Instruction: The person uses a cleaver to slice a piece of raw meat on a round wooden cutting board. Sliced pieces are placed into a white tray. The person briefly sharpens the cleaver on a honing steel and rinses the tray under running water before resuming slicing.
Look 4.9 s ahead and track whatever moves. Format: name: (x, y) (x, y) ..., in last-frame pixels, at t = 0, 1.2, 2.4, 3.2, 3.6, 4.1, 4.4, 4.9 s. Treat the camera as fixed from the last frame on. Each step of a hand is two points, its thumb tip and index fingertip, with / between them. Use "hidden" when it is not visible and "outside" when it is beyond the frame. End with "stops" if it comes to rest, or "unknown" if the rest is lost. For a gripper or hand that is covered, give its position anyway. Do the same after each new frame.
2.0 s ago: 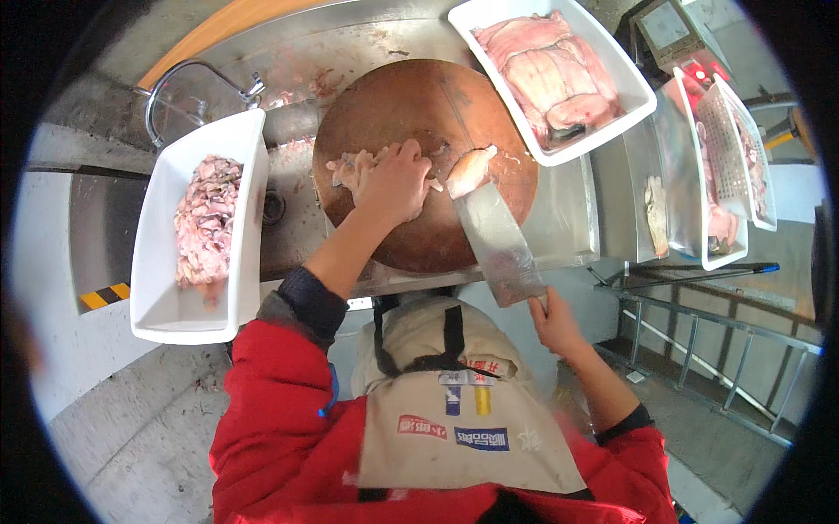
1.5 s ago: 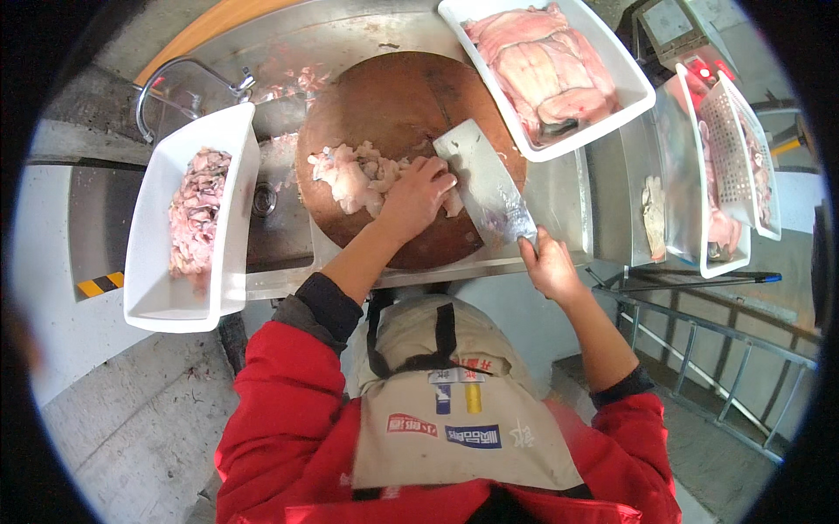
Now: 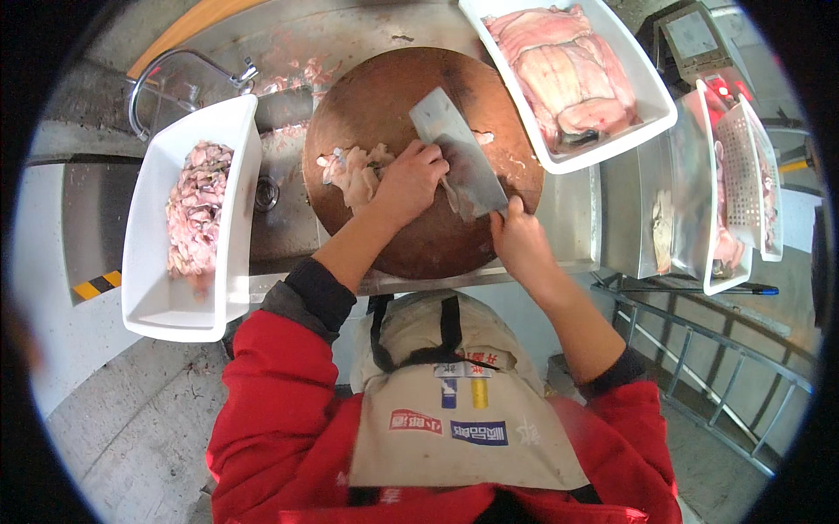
steel cleaver: (460, 155) (500, 184) (494, 219) (512, 185) (498, 172) (483, 152) (488, 157) (486, 160)
piece of raw meat: (454, 187) (462, 187) (475, 152) (476, 189) (472, 190) (463, 179) (472, 186) (469, 184)
left hand: (434, 177)/(439, 173) (454, 184)/(458, 170) (396, 161)/(406, 144) (469, 185)/(478, 174) (466, 188)/(473, 175) (454, 175)/(457, 166) (459, 182)/(463, 175) (460, 181)/(463, 179)
right hand: (492, 216)/(510, 216) (538, 240)/(550, 234) (529, 272)/(538, 275) (544, 243)/(552, 244) (529, 229)/(542, 232) (515, 208)/(531, 209) (517, 214)/(533, 214) (510, 223)/(526, 223)

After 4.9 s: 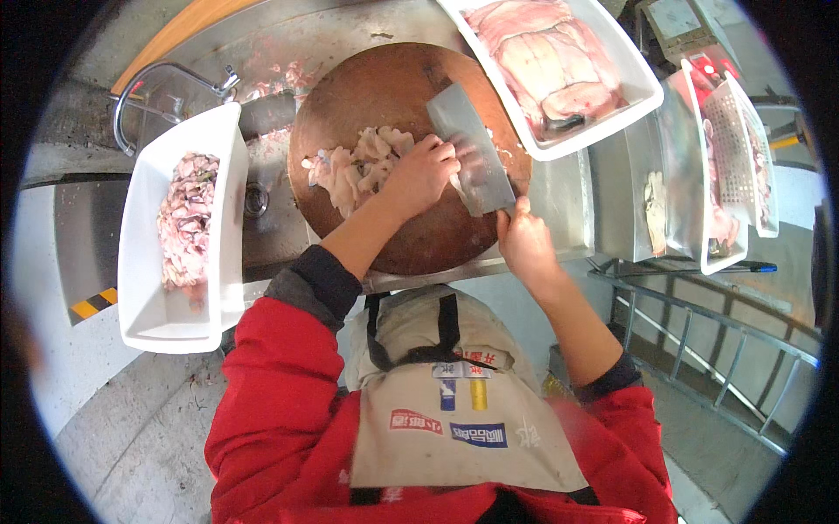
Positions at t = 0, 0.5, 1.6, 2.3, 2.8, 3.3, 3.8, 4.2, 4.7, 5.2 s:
steel cleaver: (472, 152) (500, 225) (486, 159) (475, 163) (499, 213) (516, 179) (507, 186) (490, 150) (477, 148) (487, 213)
piece of raw meat: (456, 177) (470, 154) (468, 182) (461, 186) (481, 172) (481, 172) (475, 180) (472, 180) (463, 187) (460, 196)
left hand: (446, 174)/(449, 172) (393, 155)/(402, 144) (462, 183)/(463, 169) (450, 177)/(449, 173) (399, 145)/(405, 129) (453, 164)/(461, 155) (470, 172)/(472, 167) (469, 179)/(469, 173) (458, 184)/(459, 179) (444, 174)/(449, 168)
right hand: (499, 213)/(516, 212) (527, 285)/(540, 284) (519, 214)/(534, 215) (505, 224)/(520, 223) (530, 271)/(537, 268) (537, 242)/(544, 245) (523, 247)/(537, 249) (506, 209)/(519, 218) (497, 208)/(512, 214) (499, 275)/(517, 271)

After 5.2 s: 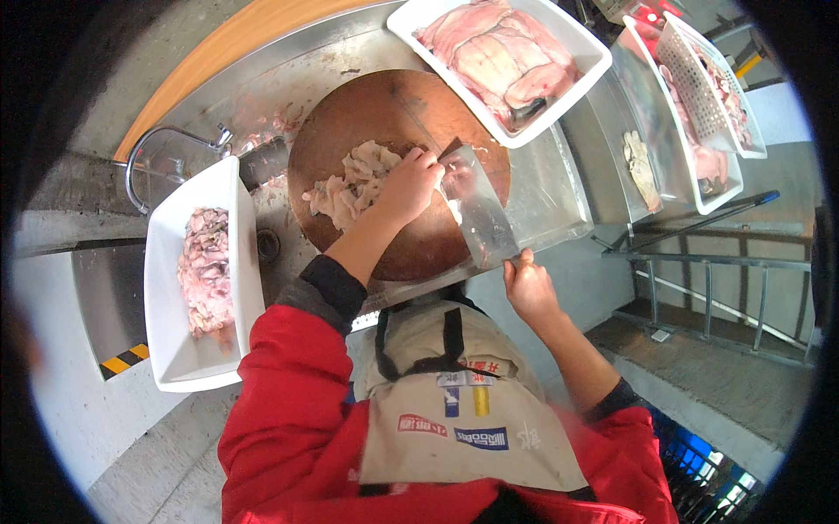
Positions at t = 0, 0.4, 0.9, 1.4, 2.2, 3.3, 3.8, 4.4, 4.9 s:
steel cleaver: (480, 210) (471, 191) (479, 175) (482, 175) (459, 148) (448, 138) (479, 206) (473, 209) (489, 187)
piece of raw meat: (450, 198) (450, 197) (441, 175) (449, 179) (442, 176) (445, 177) (452, 203) (452, 199) (452, 194)
left hand: (432, 182)/(435, 176) (447, 201)/(445, 196) (395, 178)/(393, 168) (440, 172)/(445, 162) (438, 173)/(438, 164) (442, 174)/(441, 171) (448, 201)/(444, 200) (392, 173)/(388, 161) (445, 190)/(447, 181)
right hand: (504, 265)/(521, 258) (498, 244)/(514, 243) (508, 230)/(511, 238) (514, 226)/(528, 222) (495, 193)/(509, 196) (483, 186)/(498, 189) (508, 257)/(524, 255) (504, 259)/(514, 261) (523, 237)/(534, 245)

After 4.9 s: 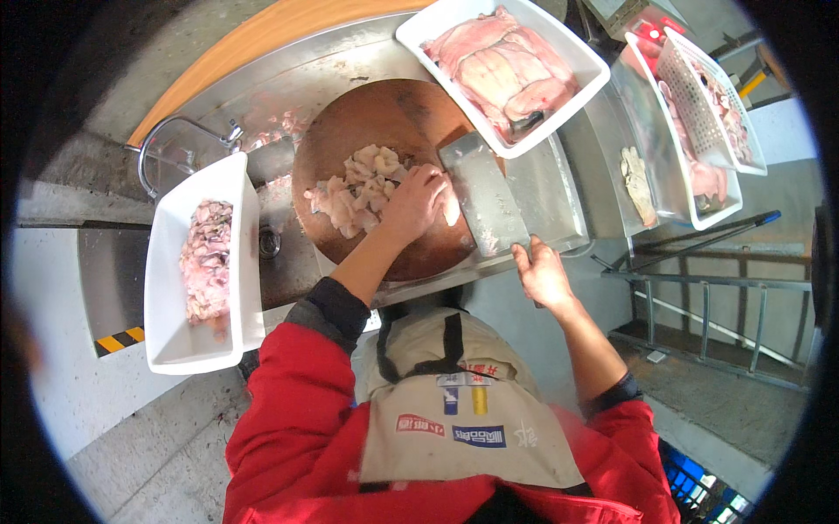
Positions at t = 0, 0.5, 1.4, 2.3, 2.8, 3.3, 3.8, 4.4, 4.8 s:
steel cleaver: (485, 196) (474, 196) (463, 179) (453, 170) (443, 156) (454, 174) (447, 167) (480, 229) (494, 256)
left hand: (442, 197)/(444, 188) (446, 200)/(445, 193) (440, 199)/(439, 193) (440, 198)/(438, 195) (439, 199)/(440, 194) (436, 198)/(439, 192) (436, 204)/(439, 198) (430, 203)/(428, 198) (418, 206)/(420, 199)
right hand: (515, 246)/(527, 255) (508, 245)/(521, 247) (496, 227)/(509, 228) (489, 216)/(505, 218) (475, 203)/(492, 206) (486, 222)/(501, 225) (478, 217)/(494, 220) (509, 283)/(524, 276) (527, 306)/(542, 303)

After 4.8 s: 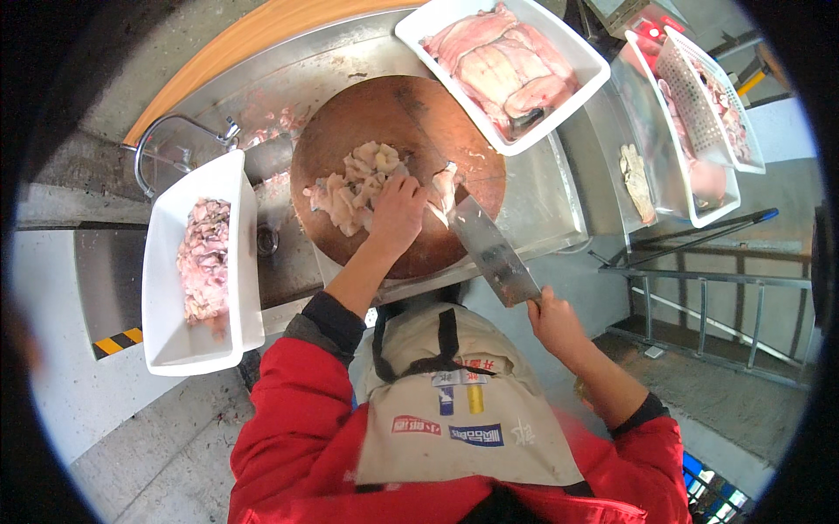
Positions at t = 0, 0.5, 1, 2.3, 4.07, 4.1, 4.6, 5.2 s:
steel cleaver: (494, 253) (503, 218) (482, 205) (460, 174) (458, 196) (457, 196) (459, 205) (457, 184)
piece of raw meat: (444, 187) (444, 187) (445, 201) (442, 202) (440, 203) (440, 203) (442, 203) (446, 210)
left hand: (418, 203)/(420, 196) (371, 194)/(380, 180) (443, 192)/(447, 185) (441, 203)/(442, 194) (431, 185)/(433, 175) (434, 182)/(437, 173) (445, 185)/(445, 179) (450, 216)/(443, 196)
right hand: (527, 303)/(542, 299) (533, 279)/(543, 273) (512, 254)/(523, 253) (491, 222)/(505, 225) (490, 235)/(503, 235) (490, 236)/(503, 235) (486, 242)/(497, 242) (491, 238)/(505, 238)

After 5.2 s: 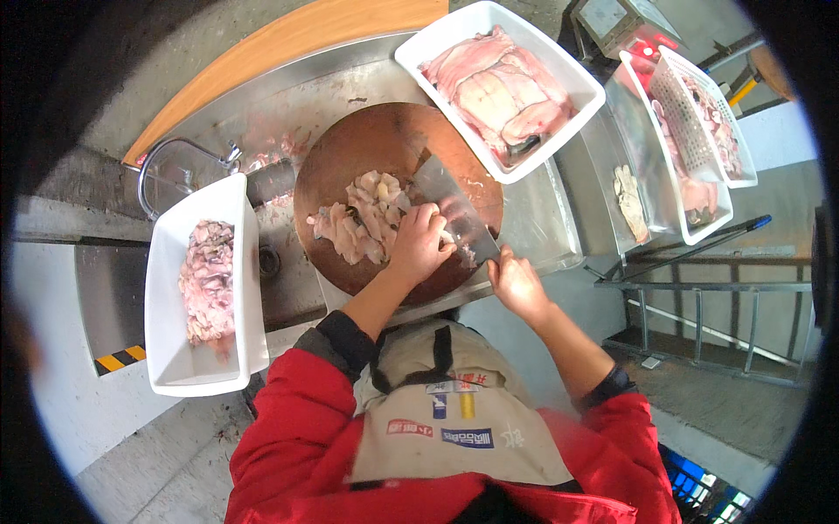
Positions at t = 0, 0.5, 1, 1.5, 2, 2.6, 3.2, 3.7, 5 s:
steel cleaver: (456, 211) (464, 216) (458, 223) (464, 220) (493, 253) (487, 268) (489, 238) (486, 241) (478, 268)
piece of raw meat: (446, 237) (451, 241) (427, 222) (435, 229) (444, 222) (447, 238) (447, 228) (447, 237) (446, 213)
left hand: (449, 242)/(443, 223) (452, 242)/(450, 238) (412, 224)/(417, 214) (426, 240)/(423, 232) (410, 219)/(400, 209) (438, 237)/(446, 228) (413, 216)/(417, 205) (444, 234)/(444, 228) (402, 229)/(406, 222)
right hand: (489, 263)/(503, 262) (492, 272)/(505, 271) (489, 273)/(502, 272) (498, 278)/(509, 276) (524, 308)/(531, 309) (519, 315)/(520, 323) (517, 286)/(518, 297) (522, 284)/(523, 289) (512, 310)/(517, 323)

